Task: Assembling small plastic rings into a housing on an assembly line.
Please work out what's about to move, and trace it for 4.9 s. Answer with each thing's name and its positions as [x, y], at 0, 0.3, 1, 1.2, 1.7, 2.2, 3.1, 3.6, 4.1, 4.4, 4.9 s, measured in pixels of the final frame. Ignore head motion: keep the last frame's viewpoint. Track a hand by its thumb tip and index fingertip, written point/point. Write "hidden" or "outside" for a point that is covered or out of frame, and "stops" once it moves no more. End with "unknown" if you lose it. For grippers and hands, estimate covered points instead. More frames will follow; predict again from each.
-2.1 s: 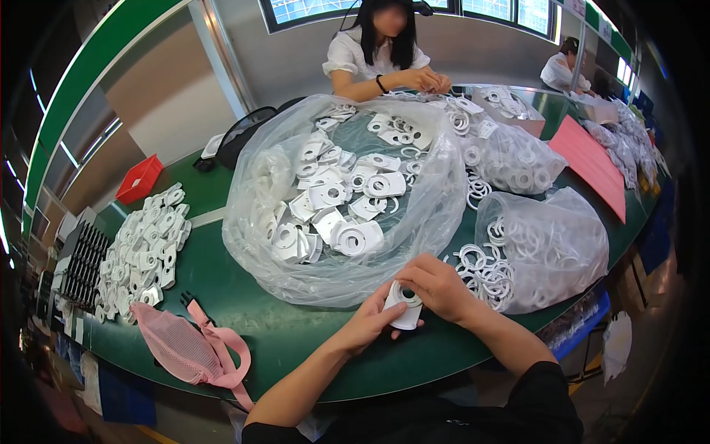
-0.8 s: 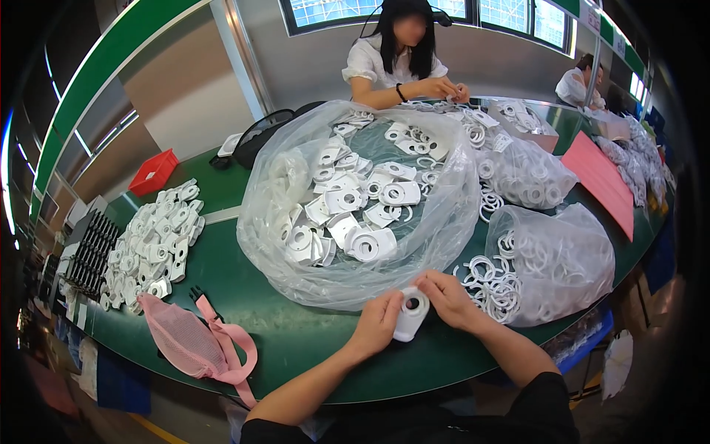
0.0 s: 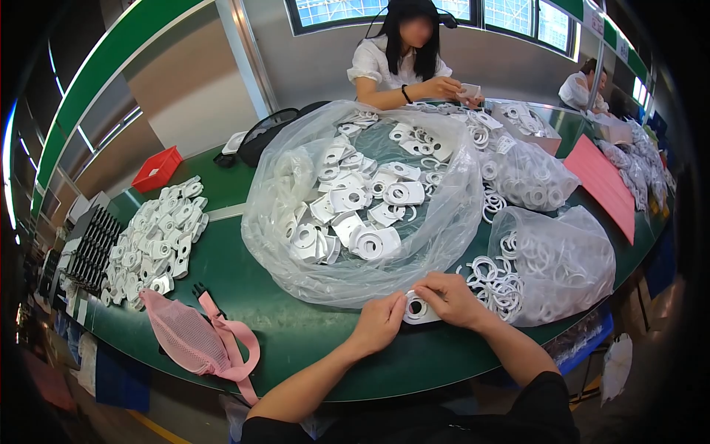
white plastic housing with ring: [419, 307] [411, 290] [370, 265] [194, 220] hidden hidden hidden hidden hidden hidden hidden
white plastic housing: [403, 193] [403, 193] [403, 193] [403, 193] [403, 193] [411, 197] [386, 293] [388, 290] [394, 298] [383, 284] [385, 288]
thin white plastic ring: hidden hidden hidden hidden hidden hidden hidden [412, 200] [415, 200] [384, 226] [386, 273]
left hand: [404, 299]/[403, 307] [408, 295]/[399, 286] [358, 273]/[349, 252] [211, 227]/[202, 224] [391, 195]/[385, 181] [406, 199]/[402, 186] [369, 268]/[387, 273] [368, 266]/[401, 268] [380, 274]/[409, 280] [361, 265]/[397, 264] [383, 281]/[393, 268]
right hand: [421, 292]/[417, 290] [421, 280]/[416, 280] [414, 292]/[408, 274] [414, 296]/[406, 275] [412, 298]/[405, 286] [411, 301]/[405, 292] [413, 229]/[407, 211] [411, 202]/[409, 193] [417, 208]/[416, 194] [394, 241]/[387, 216] [402, 231]/[403, 227]

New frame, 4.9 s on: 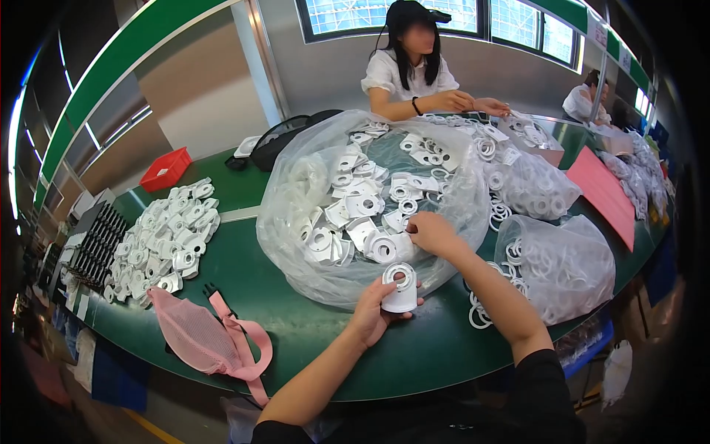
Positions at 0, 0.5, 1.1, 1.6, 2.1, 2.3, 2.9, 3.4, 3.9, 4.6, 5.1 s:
white plastic housing: [399, 289] [411, 295] [418, 303] [415, 302] [417, 316] [413, 295] [415, 299] [413, 301] [408, 277] [413, 286] [201, 212]
flat white plastic ring: [409, 228] [421, 270] [417, 291] [418, 293] [418, 307] [408, 284] [410, 299] [404, 301] [406, 268] [411, 276] hidden
left hand: [395, 283]/[404, 272] [412, 305]/[413, 278] [416, 304]/[419, 284] [415, 306]/[416, 284] [407, 295]/[405, 304] [401, 289]/[403, 292] [401, 289]/[405, 296] [396, 286]/[396, 297] [410, 295]/[397, 285] [411, 304]/[410, 284] [209, 214]/[213, 215]
right hand: [412, 237]/[412, 234] [423, 260]/[419, 254] [418, 283]/[415, 276] [419, 280]/[417, 277] [412, 291]/[417, 288] [417, 273]/[412, 276] [416, 285]/[410, 283] [412, 289]/[411, 287] [419, 266]/[417, 278] [421, 271]/[418, 275] [476, 244]/[479, 239]

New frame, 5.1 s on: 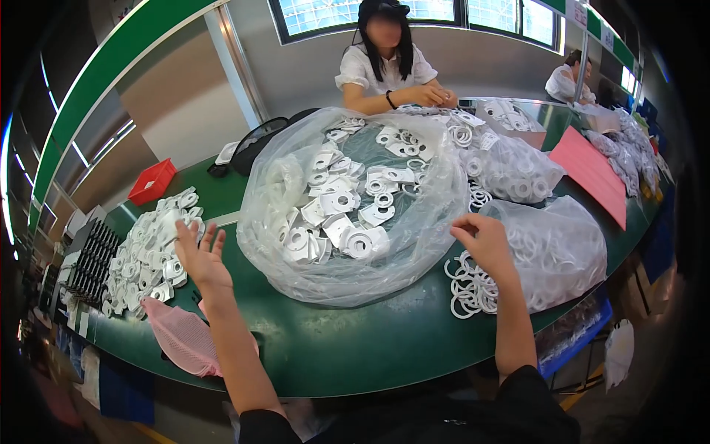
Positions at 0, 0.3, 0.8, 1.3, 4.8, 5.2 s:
white plastic housing: [365, 243] [365, 243] [364, 244] [365, 246] [422, 301] [408, 304]
thin white plastic ring: hidden hidden [493, 236] [497, 217] [421, 287] [406, 292]
left hand: [188, 223]/[193, 224] [319, 231]/[315, 210] [363, 259]/[359, 243] [364, 261]/[359, 242] [424, 288]/[432, 280] [412, 292]/[423, 285]
right hand: [454, 233]/[457, 228] [472, 240]/[473, 232] [496, 240]/[500, 224] [495, 213]/[498, 209] [494, 152]/[494, 138] [485, 158]/[487, 144]

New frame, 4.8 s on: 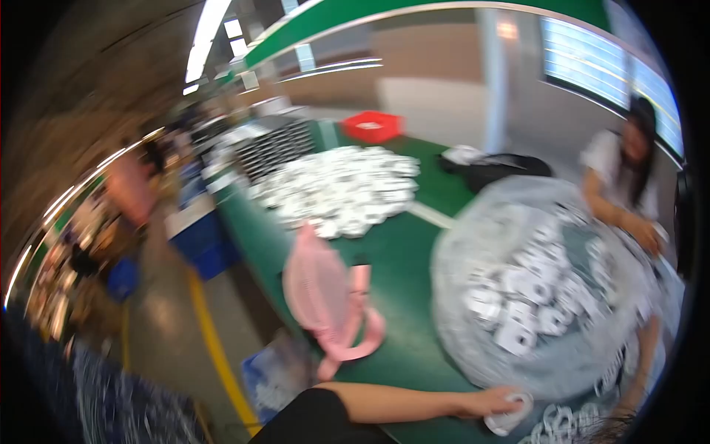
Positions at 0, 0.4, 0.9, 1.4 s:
white plastic housing: [508, 413] [499, 409] [500, 399] [501, 363]
thin white plastic ring: [518, 402] [507, 398] [504, 385] [504, 348]
flat white plastic ring: hidden hidden [664, 311] [527, 378]
left hand: [520, 405]/[528, 403] [512, 403]/[520, 402] [511, 391]/[519, 379] [510, 350]/[519, 345]
right hand: [641, 323]/[650, 310] [634, 326]/[643, 314] [651, 320]/[659, 307] [524, 407]/[526, 386]

